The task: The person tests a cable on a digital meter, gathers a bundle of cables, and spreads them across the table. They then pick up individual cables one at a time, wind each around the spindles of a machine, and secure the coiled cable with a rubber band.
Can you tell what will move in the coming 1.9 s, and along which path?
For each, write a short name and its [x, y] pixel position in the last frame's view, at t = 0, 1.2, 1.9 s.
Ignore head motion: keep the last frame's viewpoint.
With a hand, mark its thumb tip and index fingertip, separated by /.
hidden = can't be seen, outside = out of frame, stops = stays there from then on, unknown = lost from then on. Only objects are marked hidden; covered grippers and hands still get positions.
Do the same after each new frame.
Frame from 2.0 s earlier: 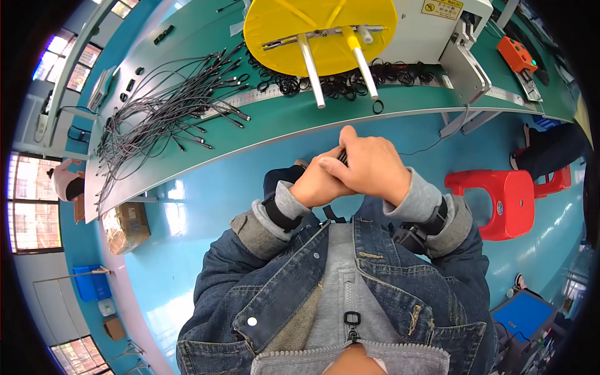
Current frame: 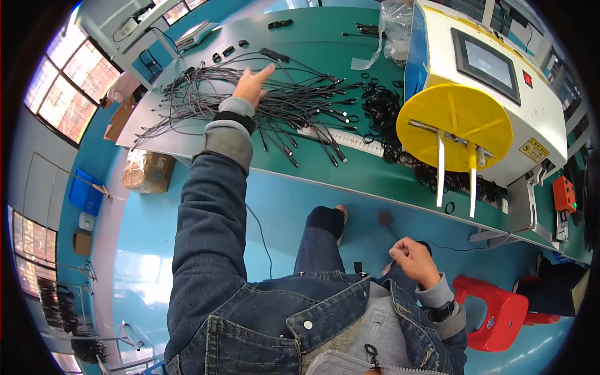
long black cable: hidden [377, 157] [432, 147]
left hand: [281, 78]/[281, 81] [417, 202]/[428, 190] [426, 152]/[430, 143]
right hand: [393, 252]/[397, 251] [477, 222]/[492, 208] [464, 174]/[470, 183]

